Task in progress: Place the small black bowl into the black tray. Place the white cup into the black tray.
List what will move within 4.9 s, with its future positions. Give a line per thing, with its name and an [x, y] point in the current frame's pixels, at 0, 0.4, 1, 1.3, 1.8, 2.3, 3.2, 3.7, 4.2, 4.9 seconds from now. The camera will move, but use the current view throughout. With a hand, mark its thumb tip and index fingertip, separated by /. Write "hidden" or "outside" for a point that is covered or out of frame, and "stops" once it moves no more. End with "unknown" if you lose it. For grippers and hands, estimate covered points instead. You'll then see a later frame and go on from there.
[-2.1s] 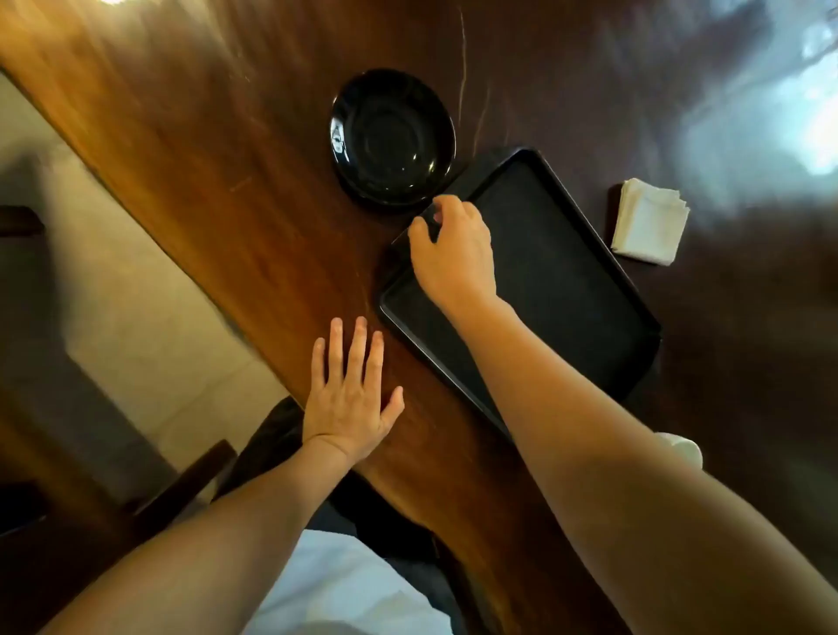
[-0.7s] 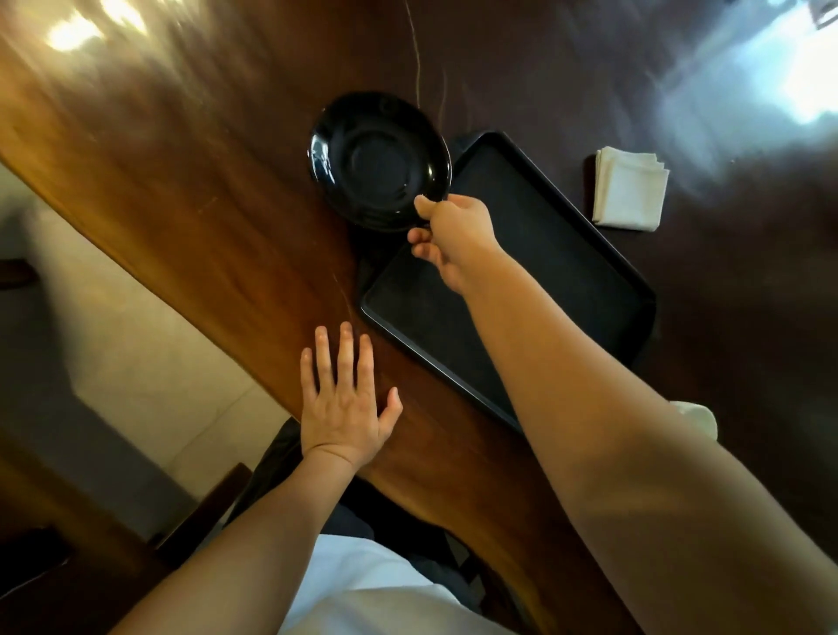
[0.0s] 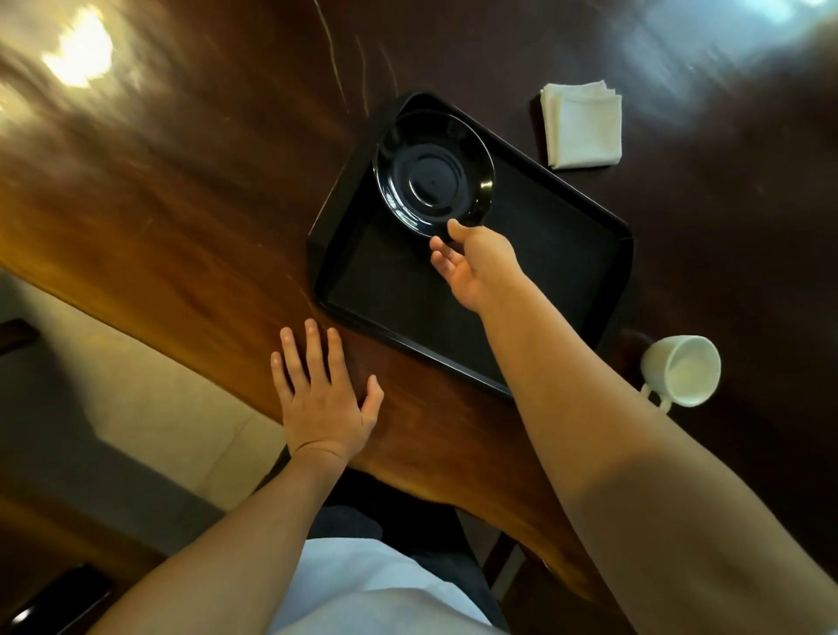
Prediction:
small black bowl: [433, 174] [452, 188] stops
white cup: [682, 369] [682, 369] [682, 369] [682, 369] [682, 369] [682, 369] [690, 373] [686, 370] [676, 332] [601, 263]
left hand: [371, 378]/[327, 331] [370, 376]/[326, 330] [369, 377]/[326, 331] [369, 378]/[328, 332] [416, 387]/[365, 343] [492, 428]/[451, 377] stops
right hand: [445, 232]/[449, 228] [452, 244]/[461, 240] [462, 244]/[464, 243] [482, 277]/[471, 265] [549, 359]/[543, 350] [657, 439]/[644, 429] [679, 390]/[655, 393] [673, 393]/[657, 392] [661, 360]/[644, 360] [588, 292]/[579, 297]

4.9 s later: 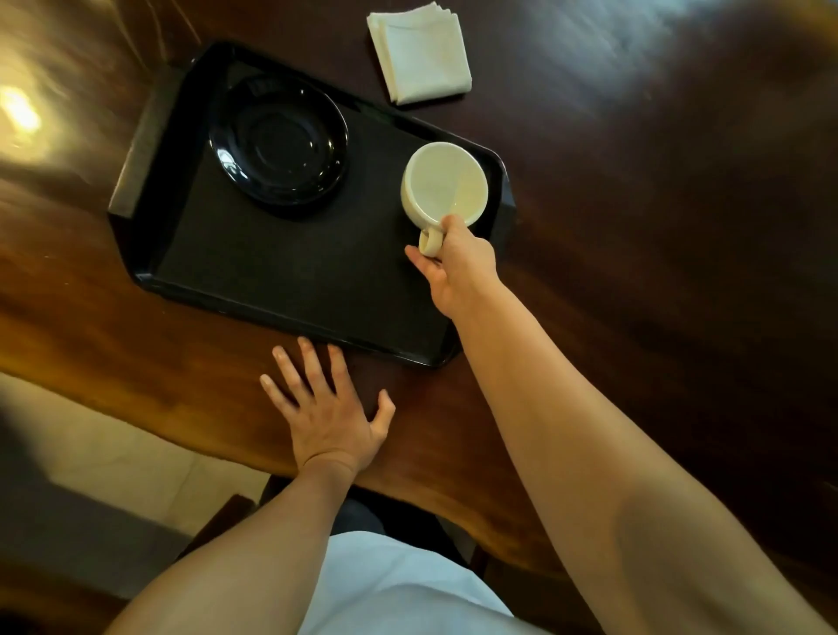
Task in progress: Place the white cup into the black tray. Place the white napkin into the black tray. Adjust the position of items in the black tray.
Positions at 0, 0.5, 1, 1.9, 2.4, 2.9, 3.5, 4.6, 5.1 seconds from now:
white cup: [444, 187] [433, 181] [424, 184] stops
folded white napkin: [420, 55] [420, 55] [420, 55] [420, 55] [422, 46] [425, 36] [384, 205] [336, 271] [336, 276]
right hand: [439, 222]/[446, 235] [422, 220]/[426, 234] [457, 212]/[466, 223] [415, 72]/[458, 66] unknown

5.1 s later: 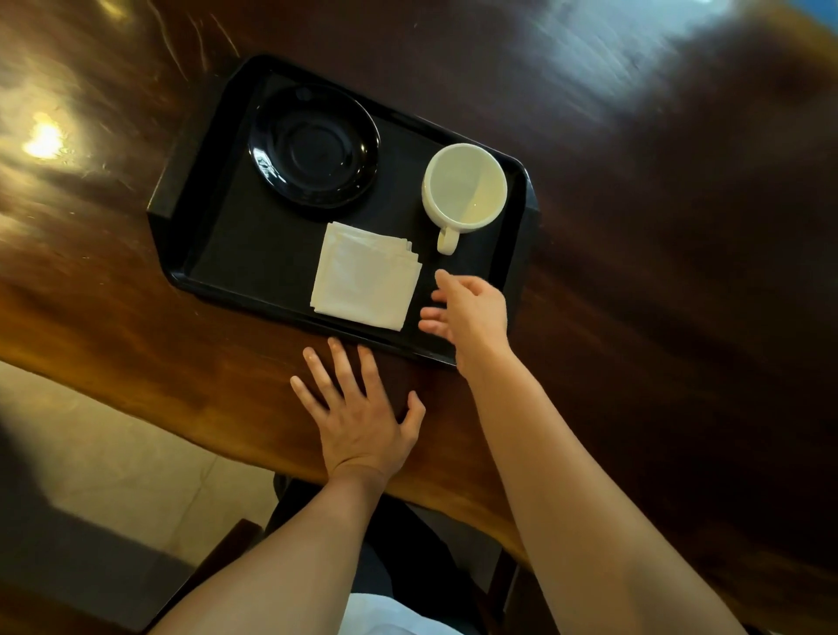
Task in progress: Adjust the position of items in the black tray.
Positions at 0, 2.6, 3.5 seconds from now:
small black bowl: [314, 145] [295, 119] [295, 118]
folded white napkin: [365, 276] [365, 276] [381, 231]
right hand: [437, 275]/[443, 278] [337, 168]/[338, 182] [419, 240]/[429, 230]

